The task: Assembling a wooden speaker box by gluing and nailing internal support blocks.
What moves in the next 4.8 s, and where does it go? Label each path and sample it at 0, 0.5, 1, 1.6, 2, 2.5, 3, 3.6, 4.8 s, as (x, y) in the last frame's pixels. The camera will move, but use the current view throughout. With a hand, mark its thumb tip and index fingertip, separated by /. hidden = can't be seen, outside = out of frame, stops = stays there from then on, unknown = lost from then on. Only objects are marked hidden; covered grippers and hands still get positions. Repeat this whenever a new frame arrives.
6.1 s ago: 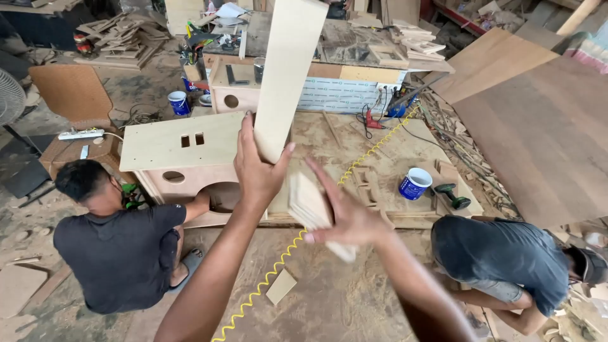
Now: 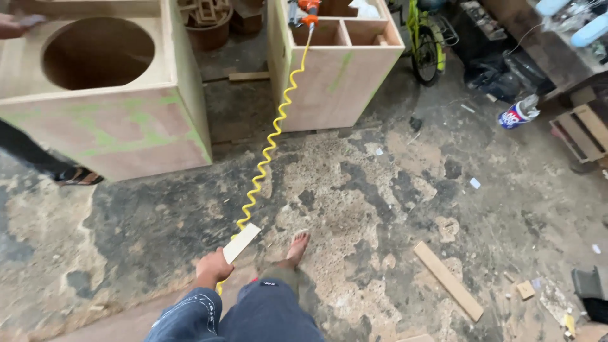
long plywood strip: (234, 249) (314, 148) (308, 170) (359, 90) (356, 96) (393, 135) (369, 96) (455, 85) (422, 71)
stack of short plywood blocks: hidden hidden (449, 162) (446, 88) (441, 57) outside outside outside outside
left hand: (233, 263)/(223, 255) (314, 162)/(304, 154) (322, 176)/(308, 182) (358, 98)/(353, 96) (366, 101)/(358, 105) (404, 130)/(403, 144) (385, 92)/(380, 103) (457, 74)/(465, 80) (428, 61)/(432, 71)

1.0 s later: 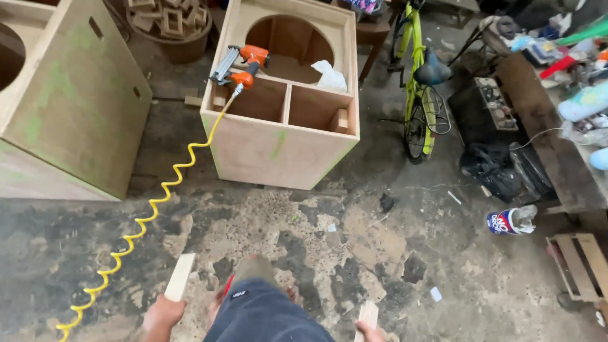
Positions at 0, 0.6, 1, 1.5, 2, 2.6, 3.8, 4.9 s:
long plywood strip: (177, 283) (286, 185) (285, 187) (323, 244) (299, 192) (425, 193) (387, 168) (337, 66)
stack of short plywood blocks: (367, 323) (392, 215) (401, 167) (396, 74) (362, 29) (339, 36) (345, 35) outside
left hand: (189, 300)/(172, 298) (278, 198)/(276, 190) (292, 200)/(283, 200) (337, 244)/(332, 259) (319, 194)/(312, 204) (430, 181)/(439, 190) (397, 158)/(400, 170) (358, 68)/(347, 81)
right hand: (362, 313)/(366, 316) (381, 219)/(380, 224) (387, 175)/(388, 180) (385, 77)/(384, 82) (354, 27)/(354, 32) (345, 44)/(331, 46) (340, 48)/(332, 52) (342, 57)/(334, 66)

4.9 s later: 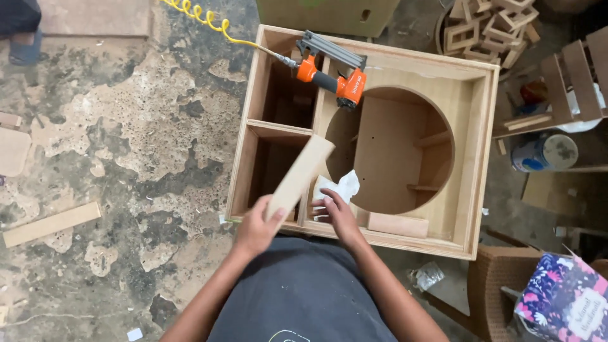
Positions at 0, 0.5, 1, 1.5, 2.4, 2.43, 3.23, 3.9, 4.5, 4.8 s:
long plywood strip: (297, 182) (302, 211) (250, 194) (245, 192) (264, 181) (266, 179) (273, 172) (290, 173) (277, 180) (274, 176)
white plastic glue bag: (338, 190) (338, 190) (338, 190) (335, 197) (343, 198) (344, 202) (337, 251) (348, 207) (350, 179) (343, 172)
left hand: (286, 211)/(278, 198) (303, 228)/(299, 223) (256, 215)/(247, 210) (248, 203)/(243, 202) (265, 192)/(261, 191) (270, 190)/(266, 189) (270, 184)/(266, 171) (290, 191)/(290, 181) (277, 178)/(285, 178) (298, 181)/(286, 161)
right hand: (327, 198)/(323, 191) (291, 205)/(296, 205) (335, 198)/(333, 198) (346, 195)/(356, 195) (350, 187)/(351, 183) (352, 188)/(352, 184) (325, 252)/(327, 212) (344, 204)/(337, 173) (338, 165)/(347, 169) (333, 158)/(339, 160)

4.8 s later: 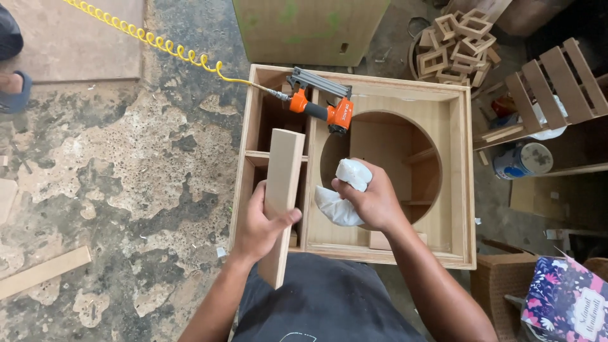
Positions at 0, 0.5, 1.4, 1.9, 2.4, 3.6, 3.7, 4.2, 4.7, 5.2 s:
long plywood strip: (280, 204) (286, 212) (293, 207) (295, 199) (286, 186) (276, 201) (295, 205) (315, 224) (317, 225) (306, 223)
white plastic glue bag: (343, 195) (334, 193) (327, 192) (322, 198) (311, 223) (364, 227) (371, 225) (381, 226) (383, 228) (392, 204)
left hand: (304, 208)/(289, 189) (275, 206)/(301, 208) (290, 200)/(315, 180) (289, 196)/(305, 174) (276, 183)/(295, 155) (259, 210)/(284, 202) (275, 221)/(293, 209) (303, 241)/(310, 208) (304, 244)/(310, 207) (284, 243)/(303, 208)
right hand: (334, 183)/(339, 185) (324, 184)/(331, 183) (318, 184)/(326, 182) (314, 197)/(326, 197) (311, 226)/(321, 224) (354, 222)/(363, 223) (360, 222)/(370, 222) (373, 241)/(379, 230) (385, 240)/(390, 234) (387, 211)/(398, 209)

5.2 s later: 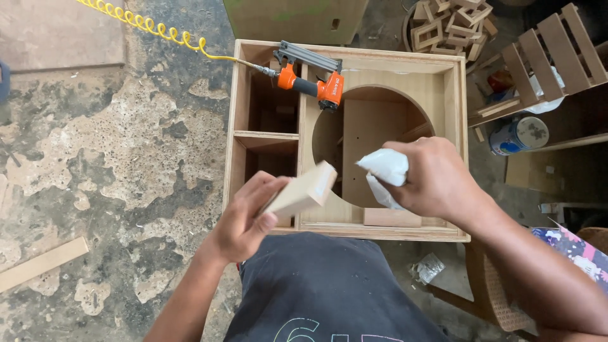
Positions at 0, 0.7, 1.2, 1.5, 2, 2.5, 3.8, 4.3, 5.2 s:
long plywood strip: (296, 195) (237, 140) (243, 141) (243, 142) (235, 141) (190, 152) (257, 190) (252, 178) (242, 176)
white plastic glue bag: (385, 173) (325, 220) (326, 216) (332, 209) (342, 188) (315, 199) (322, 198) stops
left hand: (273, 215)/(294, 181) (190, 124)/(228, 100) (195, 125)/(232, 100) (196, 126)/(232, 101) (187, 128)/(225, 102) (171, 140)/(192, 131) (264, 229)/(270, 224) (257, 204)/(263, 200) (248, 199)/(251, 196)
right hand: (380, 180)/(391, 177) (318, 219)/(333, 221) (319, 215)/(336, 217) (324, 207)/(338, 211) (334, 183)/(344, 184) (311, 204)/(317, 193) (251, 228)/(274, 214) (246, 205)/(260, 203) (237, 202)/(248, 198)

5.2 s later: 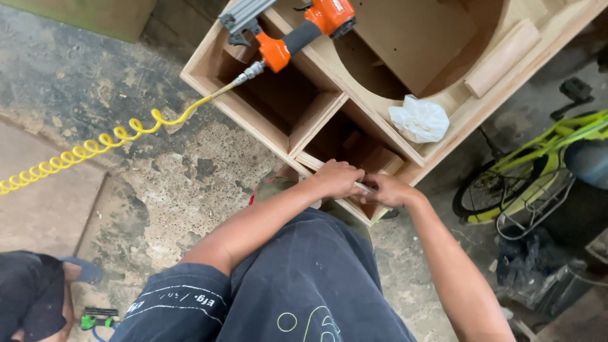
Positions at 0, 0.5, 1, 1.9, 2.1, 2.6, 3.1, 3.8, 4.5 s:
left hand: (365, 191)/(359, 183) (359, 184)/(355, 178) (353, 194)/(345, 189) (290, 158)/(289, 148) (296, 160)/(289, 150) (296, 159)/(290, 152) (293, 159)/(290, 153) (298, 158)/(293, 151) (332, 165)/(280, 164)
right hand: (360, 201)/(357, 185) (354, 196)/(354, 181) (348, 206)/(345, 188) (348, 203)/(342, 184) (349, 204)/(342, 185) (346, 204)/(340, 184) (346, 205)/(339, 185) (347, 201)/(339, 182) (349, 199)/(339, 179)

